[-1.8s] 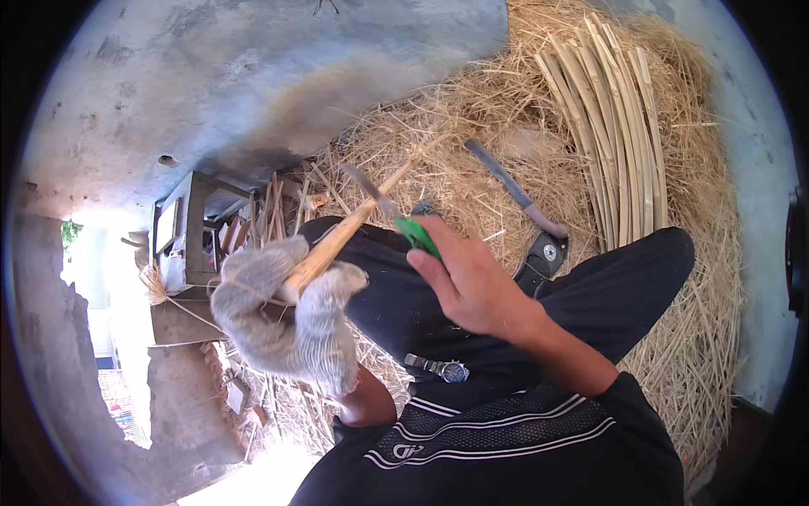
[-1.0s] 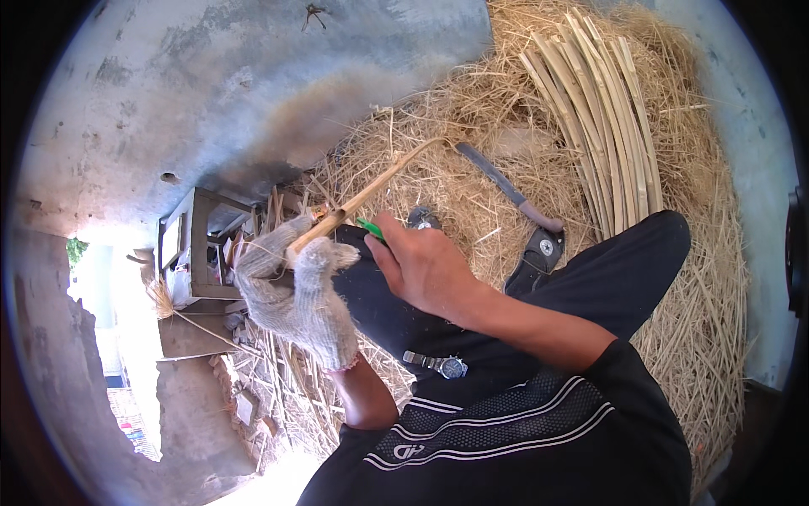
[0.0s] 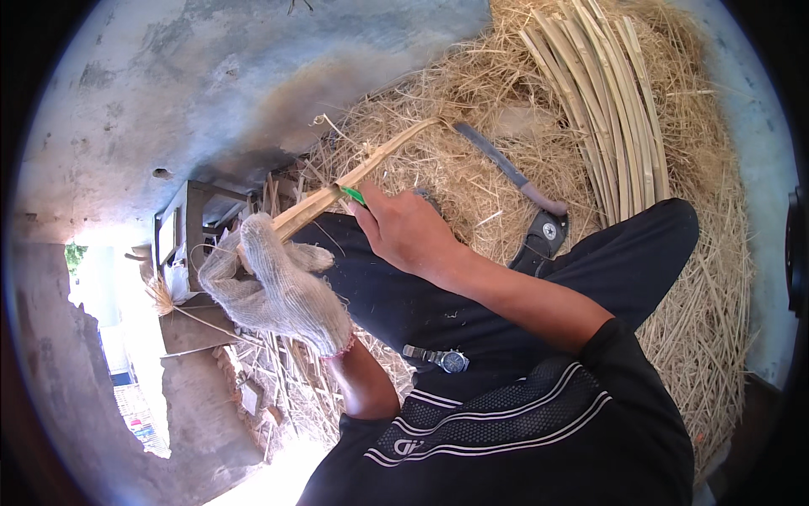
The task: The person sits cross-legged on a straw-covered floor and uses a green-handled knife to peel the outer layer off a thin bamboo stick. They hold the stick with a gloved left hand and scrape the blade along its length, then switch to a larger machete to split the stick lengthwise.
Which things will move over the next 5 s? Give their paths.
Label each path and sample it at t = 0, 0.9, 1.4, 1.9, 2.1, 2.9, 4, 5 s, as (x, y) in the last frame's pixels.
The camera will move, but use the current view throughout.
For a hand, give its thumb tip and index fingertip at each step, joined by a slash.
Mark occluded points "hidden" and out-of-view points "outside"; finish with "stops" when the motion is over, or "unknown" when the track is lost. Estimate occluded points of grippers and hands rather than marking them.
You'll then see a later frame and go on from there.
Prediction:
thin bamboo stick: (351, 178) (349, 184) (357, 184) (355, 169) (358, 166) (347, 169) (298, 233) (315, 244)
green-handled knife: (346, 191) (370, 178) (378, 175) (387, 165) (390, 160) (365, 196) (320, 273) (362, 225)
left hand: (249, 214)/(249, 239) (234, 219)/(238, 229) (203, 239)/(221, 241) (163, 222)/(233, 209) (166, 282)/(241, 259) (141, 247)/(225, 252) (89, 355)/(133, 354) (119, 351)/(180, 328)
right hand: (359, 210)/(369, 200) (378, 197)/(389, 192) (388, 184)/(400, 189) (396, 178)/(407, 175) (409, 179)/(414, 168) (379, 220)/(393, 211) (341, 301)/(357, 277) (372, 241)/(385, 236)

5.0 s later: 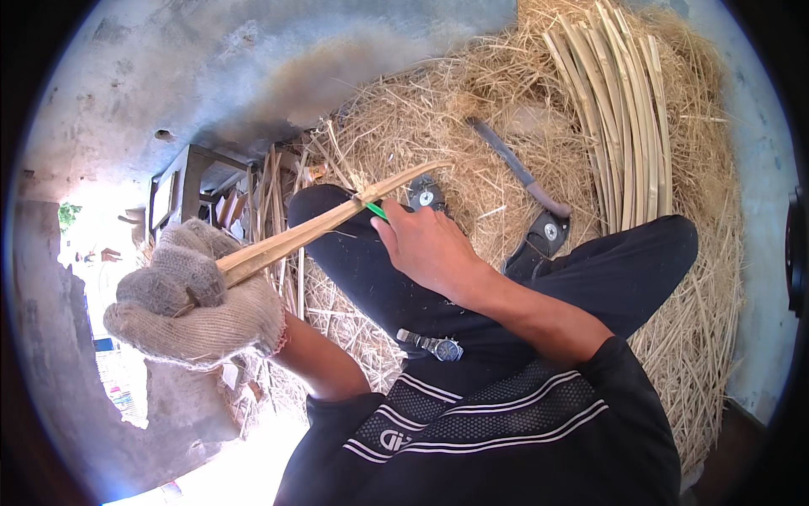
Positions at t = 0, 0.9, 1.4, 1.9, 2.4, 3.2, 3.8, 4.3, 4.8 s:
thin bamboo stick: (331, 219) (348, 228) (357, 222) (356, 226) (391, 235) (363, 235) (371, 231) (393, 219) (400, 221)
green-handled knife: (370, 206) (397, 196) (368, 225) (406, 196) (423, 213) (406, 194) (383, 221) (420, 191) (387, 242)
left hand: (108, 322)/(176, 299) (138, 363)/(217, 325) (168, 397)/(238, 356) (192, 381)/(240, 349) (223, 424)/(268, 364) (221, 403)/(252, 353) (202, 369)/(251, 347) (246, 369)/(282, 345) (270, 409)/(297, 356)
right hand: (379, 224)/(393, 220) (405, 218)/(415, 215) (383, 245)/(398, 242) (411, 207)/(424, 204) (426, 229)/(439, 227) (411, 209)/(425, 204) (395, 243)/(411, 240) (424, 203)/(435, 201) (390, 264)/(412, 263)

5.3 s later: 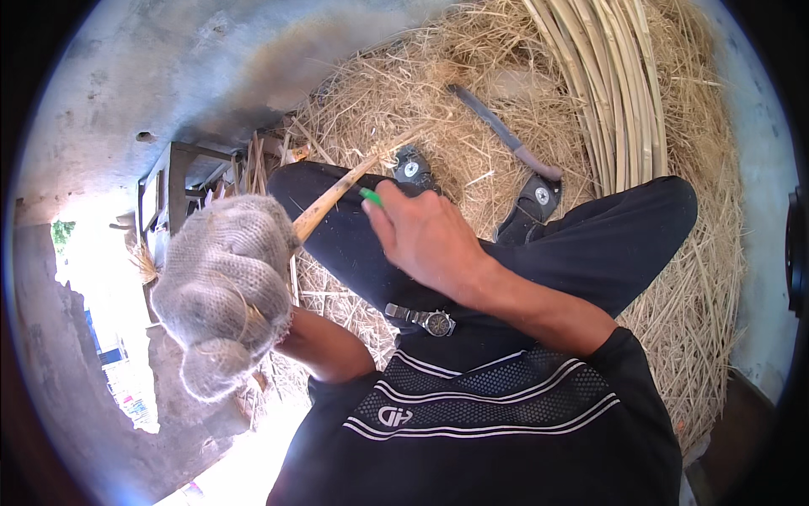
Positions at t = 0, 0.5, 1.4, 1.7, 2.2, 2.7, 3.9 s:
thin bamboo stick: (344, 185) (339, 189) (310, 215) (315, 209) (325, 199) (330, 190) (331, 187)
green-handled knife: (364, 192) (393, 167) (312, 246) (333, 228) (346, 204) (390, 164) (403, 169)
left hand: (228, 381)/(266, 335) (231, 408)/(263, 354) (198, 305)/(200, 278) (204, 311)/(205, 283) (205, 318)/(205, 282) (206, 304)/(208, 268) (210, 226)/(182, 225)
right hand: (374, 207)/(394, 212) (400, 180)/(414, 176) (326, 277)/(342, 265) (345, 258)/(359, 247) (356, 224)/(372, 220) (391, 186)/(402, 181) (407, 183)/(419, 181)

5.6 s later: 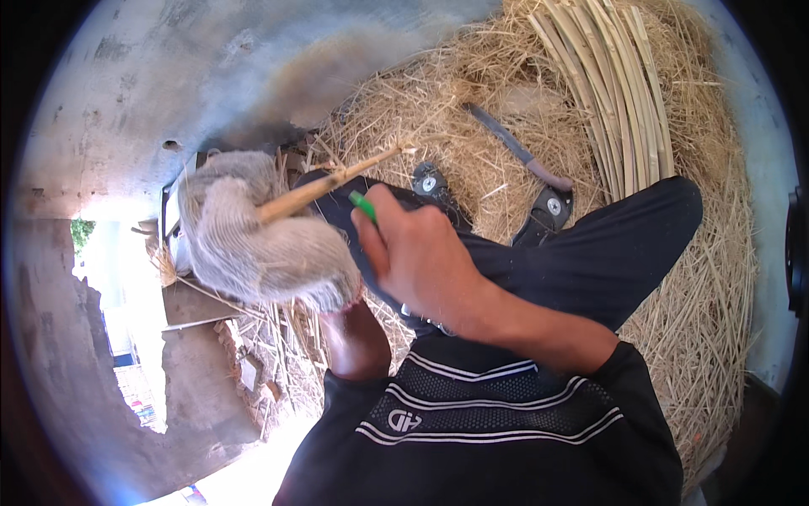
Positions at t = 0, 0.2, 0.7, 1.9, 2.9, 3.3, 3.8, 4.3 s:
thin bamboo stick: (341, 177) (355, 181) (348, 167) (361, 160) (356, 175) (367, 178) (352, 168) (345, 170)
green-handled knife: (354, 197) (391, 180) (369, 180) (378, 183) (362, 191) (423, 176) (367, 203) (400, 178)
left hand: (238, 193)/(208, 197) (245, 190)/(227, 188) (231, 179)/(239, 170) (191, 179)/(205, 149) (228, 205)/(238, 183) (253, 203)/(258, 183) (240, 204)/(240, 187) (226, 192)/(224, 183)
right hand: (359, 222)/(375, 220) (393, 194)/(408, 192) (374, 197)/(388, 195) (385, 200)/(397, 199) (373, 205)/(387, 201) (411, 189)/(424, 187) (375, 210)/(390, 210) (391, 194)/(404, 194)

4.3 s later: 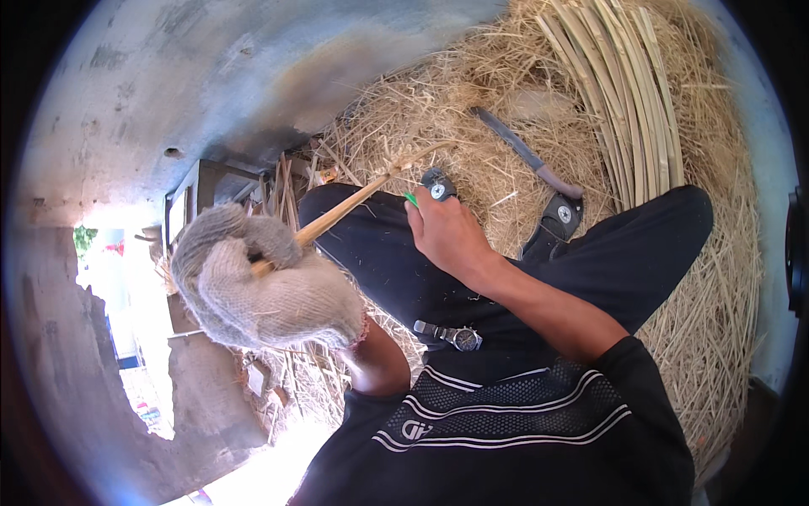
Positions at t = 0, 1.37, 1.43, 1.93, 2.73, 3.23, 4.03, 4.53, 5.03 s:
thin bamboo stick: (354, 200) (349, 221) (350, 218) (368, 206) (347, 219) (361, 215) (346, 215) (349, 212) (343, 215)
green-handled knife: (408, 195) (359, 206) (379, 197) (405, 173) (358, 198) (417, 192) (350, 236) (393, 212) (352, 220)
left hand: (228, 230)/(224, 218) (202, 244)/(183, 201) (198, 231)/(182, 191) (210, 225)/(188, 184) (203, 226)/(187, 191) (215, 242)/(202, 198) (220, 250)/(231, 238) (229, 261)/(241, 249) (229, 260)/(238, 244)
right hand: (400, 212)/(414, 211) (362, 223)/(374, 211) (390, 209)/(401, 201) (402, 189)/(413, 187) (373, 217)/(382, 206) (411, 200)/(420, 191) (364, 255)/(381, 250) (386, 234)/(401, 230) (369, 230)/(385, 226)

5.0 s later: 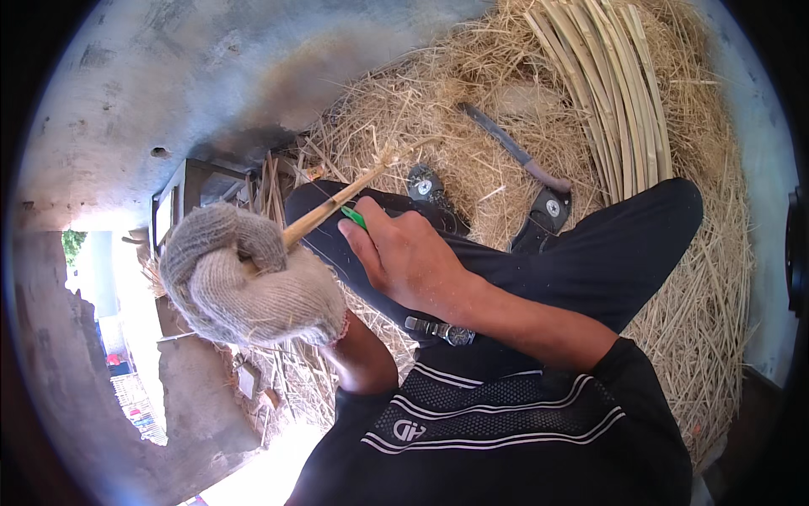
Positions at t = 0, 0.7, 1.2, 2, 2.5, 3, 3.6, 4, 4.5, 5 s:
thin bamboo stick: (339, 200) (333, 200) (341, 195) (333, 195) (356, 193) (357, 194) (347, 209) (348, 203) (354, 201) (363, 185)
green-handled knife: (345, 210) (364, 200) (389, 183) (378, 175) (393, 152) (334, 194) (354, 193) (319, 233) (355, 204) (367, 192)
left hand: (220, 244)/(230, 230) (253, 250)/(239, 249) (259, 236)/(257, 243) (226, 207)/(246, 211) (210, 183)/(217, 152) (192, 210)/(174, 171) (186, 218)/(215, 172) (194, 233)/(213, 196) (195, 231)/(222, 198) (199, 200)/(235, 192)
right hand: (362, 220)/(378, 217) (370, 220)/(384, 214) (393, 196)/(402, 192) (385, 184)/(395, 179) (387, 166)/(398, 160) (349, 213)/(356, 199) (359, 216)/(371, 207) (330, 256)/(349, 249) (358, 218)/(372, 216) (381, 203)/(392, 199)

